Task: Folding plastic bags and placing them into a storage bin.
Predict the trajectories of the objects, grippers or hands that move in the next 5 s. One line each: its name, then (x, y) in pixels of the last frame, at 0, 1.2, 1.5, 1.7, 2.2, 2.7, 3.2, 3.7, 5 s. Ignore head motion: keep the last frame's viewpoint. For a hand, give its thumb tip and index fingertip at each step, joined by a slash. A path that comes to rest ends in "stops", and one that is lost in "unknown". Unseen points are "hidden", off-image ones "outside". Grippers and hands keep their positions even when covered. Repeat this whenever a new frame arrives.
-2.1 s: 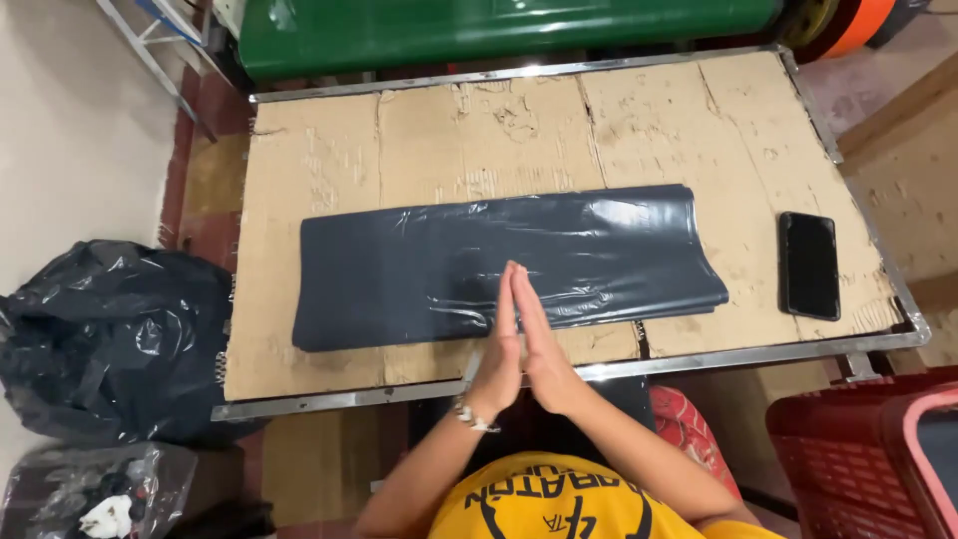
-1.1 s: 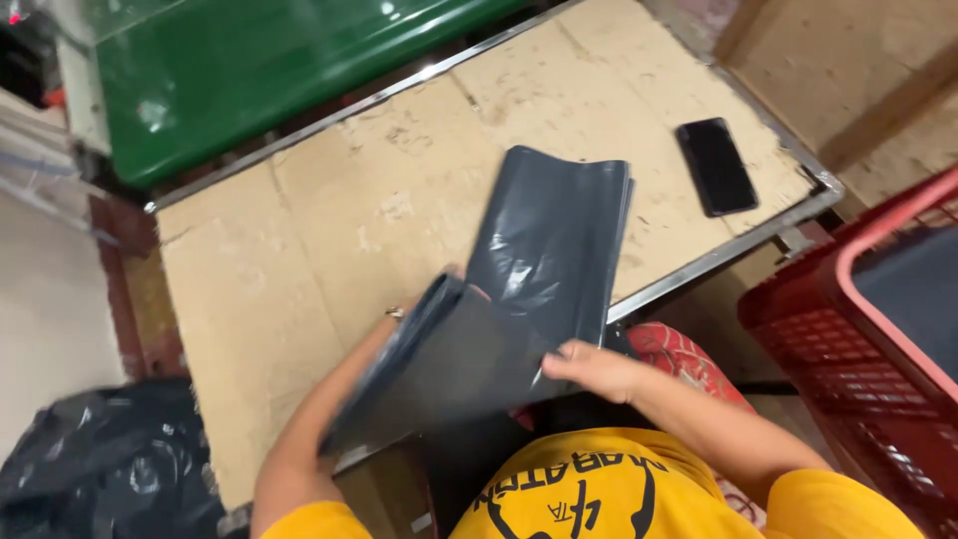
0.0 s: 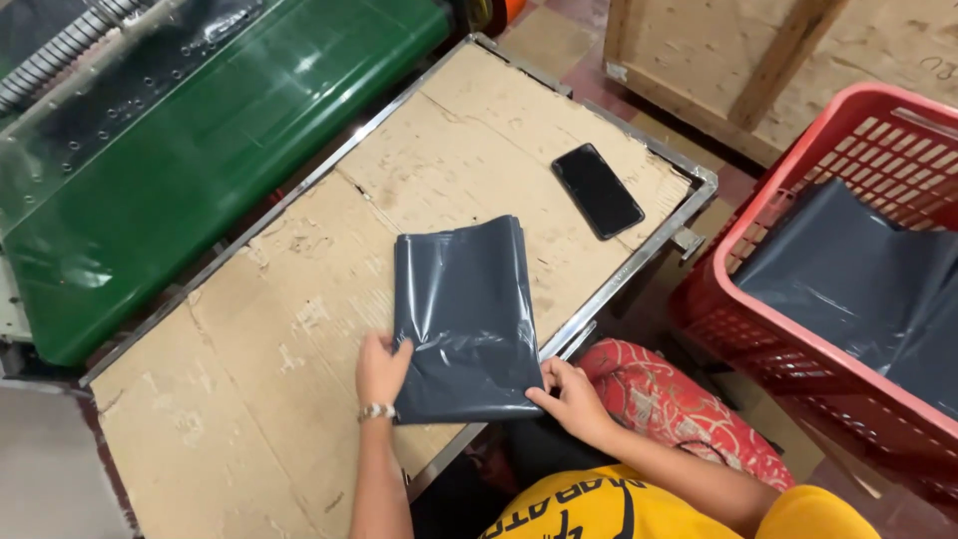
dark gray plastic bag: (465, 322) outside outside (819, 276) (827, 294) (815, 262) stops
black smartphone: (597, 190) (597, 190) (597, 190) (597, 190) (597, 190) (597, 190) (597, 190) (584, 184) (551, 186)
left hand: (407, 342)/(391, 342) (463, 341)/(438, 317) (415, 373)/(417, 346) (402, 373)/(401, 348) (419, 380)/(408, 365) (384, 397)/(378, 389) (339, 414)/(335, 413) (343, 415)/(341, 411) (229, 257)/(257, 252)
right hand: (527, 388)/(554, 388) outside outside (875, 280)/(896, 289) (901, 299)/(952, 307) (800, 303)/(806, 271) (543, 217)/(551, 194) (564, 194)/(603, 148) (558, 225)/(568, 161)

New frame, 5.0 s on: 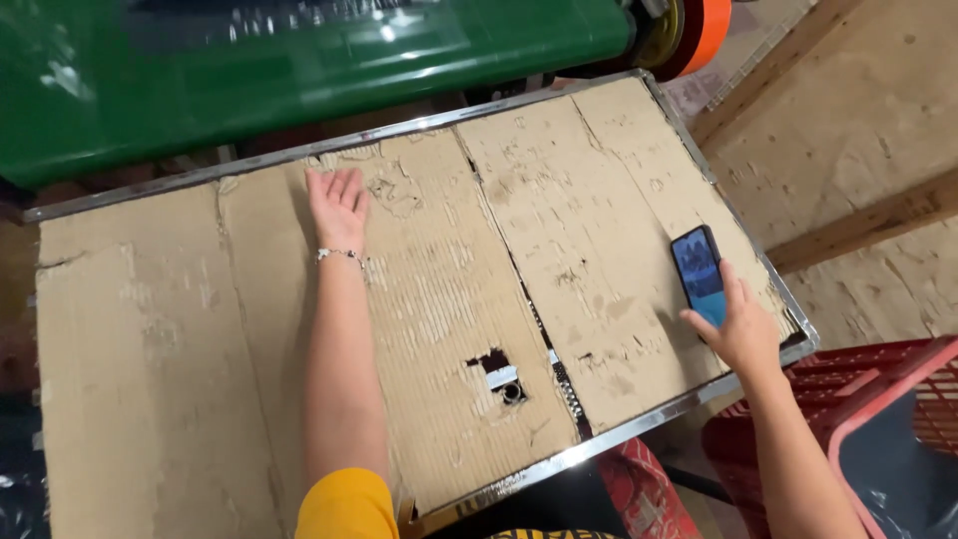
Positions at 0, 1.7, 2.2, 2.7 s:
dark gray plastic bag: hidden hidden (464, 434) (402, 318)
black smartphone: (704, 280) (732, 310) stops
right hand: (679, 316)/(722, 260) (661, 420)/(649, 377) outside (620, 302)/(624, 293)

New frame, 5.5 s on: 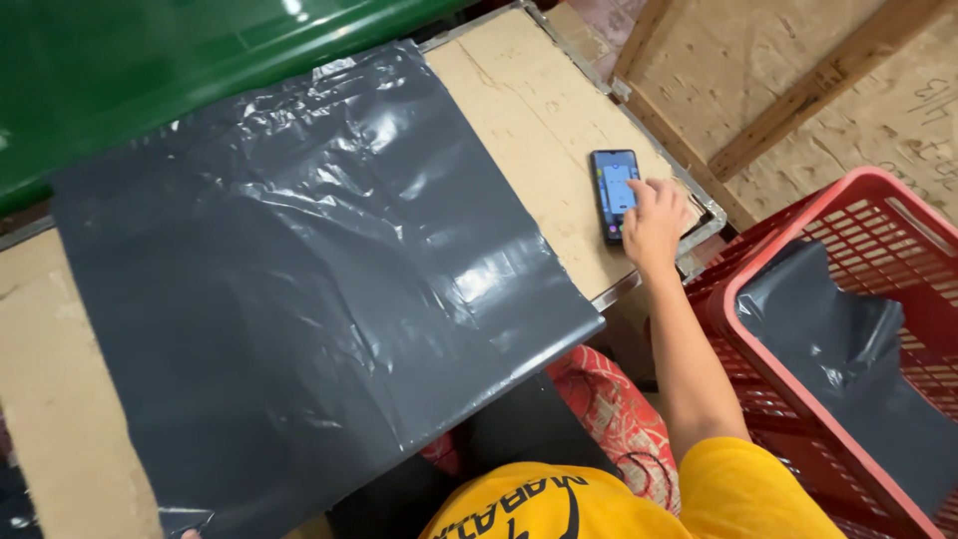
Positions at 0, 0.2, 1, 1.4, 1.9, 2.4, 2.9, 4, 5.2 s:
dark gray plastic bag: hidden (341, 281) (347, 282) (348, 285) (349, 282) (365, 311) (368, 313) (340, 309) (338, 328)
right hand: (633, 209)/(627, 188) (585, 260)/(603, 258) (448, 324)/(438, 282) (385, 176)/(390, 142) (409, 103)/(424, 84) (483, 165)/(474, 156) (375, 192)/(366, 164) (509, 214)/(508, 209) (624, 232)/(624, 207)

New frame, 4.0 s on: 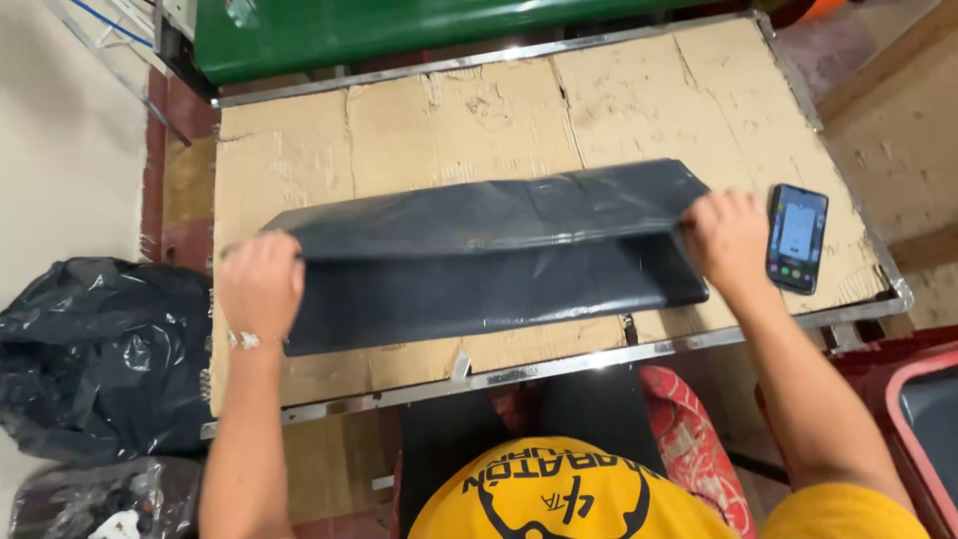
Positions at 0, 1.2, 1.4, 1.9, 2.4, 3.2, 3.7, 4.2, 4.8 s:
dark gray plastic bag: (486, 255) (474, 271) (474, 271) (474, 271) (474, 271) (487, 269) (519, 304) (577, 265) (591, 265)
left hand: (295, 261)/(292, 253) (348, 356)/(328, 339) (349, 357)/(327, 342) (346, 354)/(327, 341) (342, 355)/(324, 340) (360, 339)/(363, 331) (480, 416)/(463, 400) (483, 260)/(483, 265) (555, 265)/(546, 220)
right hand: (690, 225)/(693, 219) (807, 287)/(818, 262) (811, 258)/(812, 239) (814, 274)/(811, 249) (786, 276)/(822, 262) (532, 355)/(530, 307) (469, 423)/(462, 379) (618, 329)/(592, 327) (588, 355)/(604, 330)

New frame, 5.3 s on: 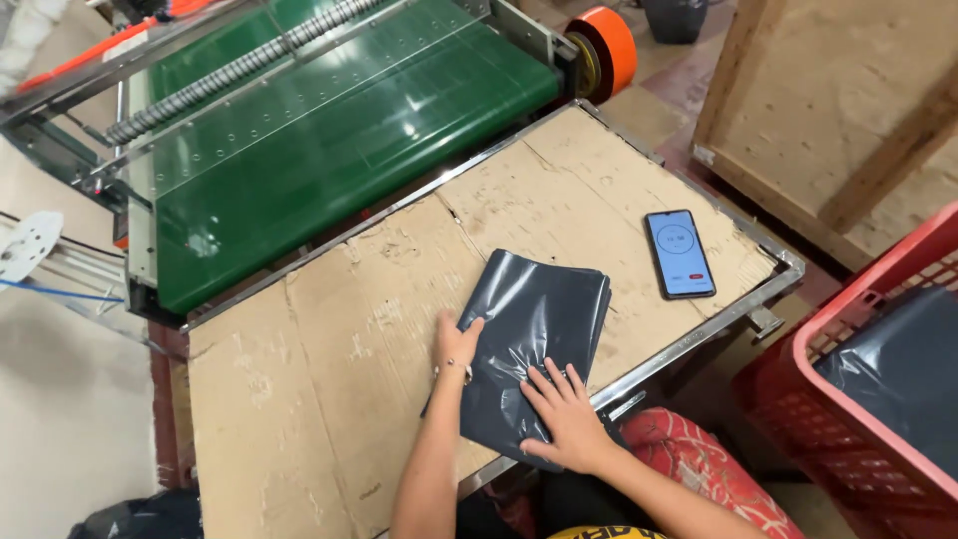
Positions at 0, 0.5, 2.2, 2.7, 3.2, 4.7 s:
dark gray plastic bag: (527, 352) (597, 395) (951, 415) (941, 419) outside (893, 380)
left hand: (481, 318)/(450, 310) (507, 418)/(495, 408) unknown
right hand: (516, 445)/(519, 382) (666, 378)/(710, 350) outside outside (855, 424)/(871, 351) (572, 384)/(578, 357)

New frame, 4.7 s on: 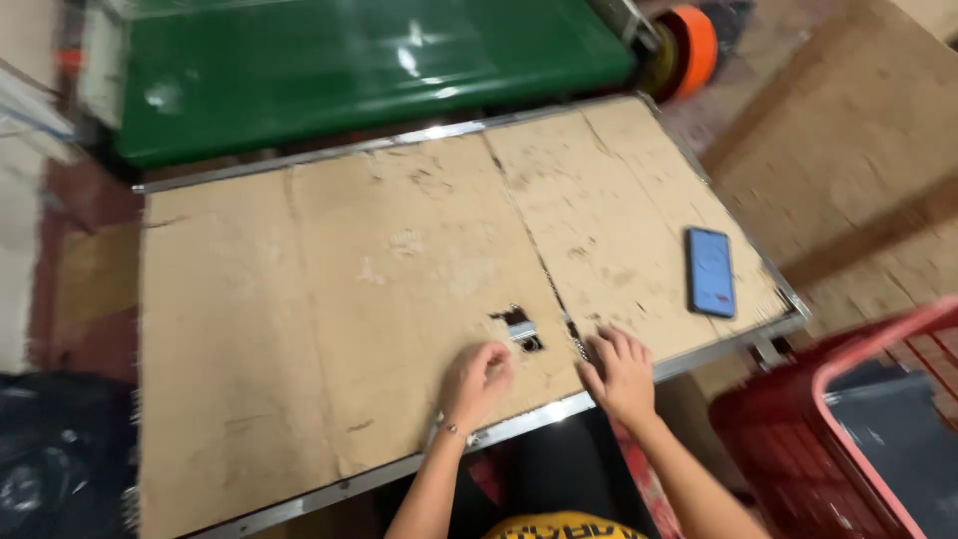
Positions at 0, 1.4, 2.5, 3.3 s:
left hand: (511, 368)/(505, 357) (287, 448)/(283, 443) (280, 457)/(278, 451) (288, 452)/(284, 451)

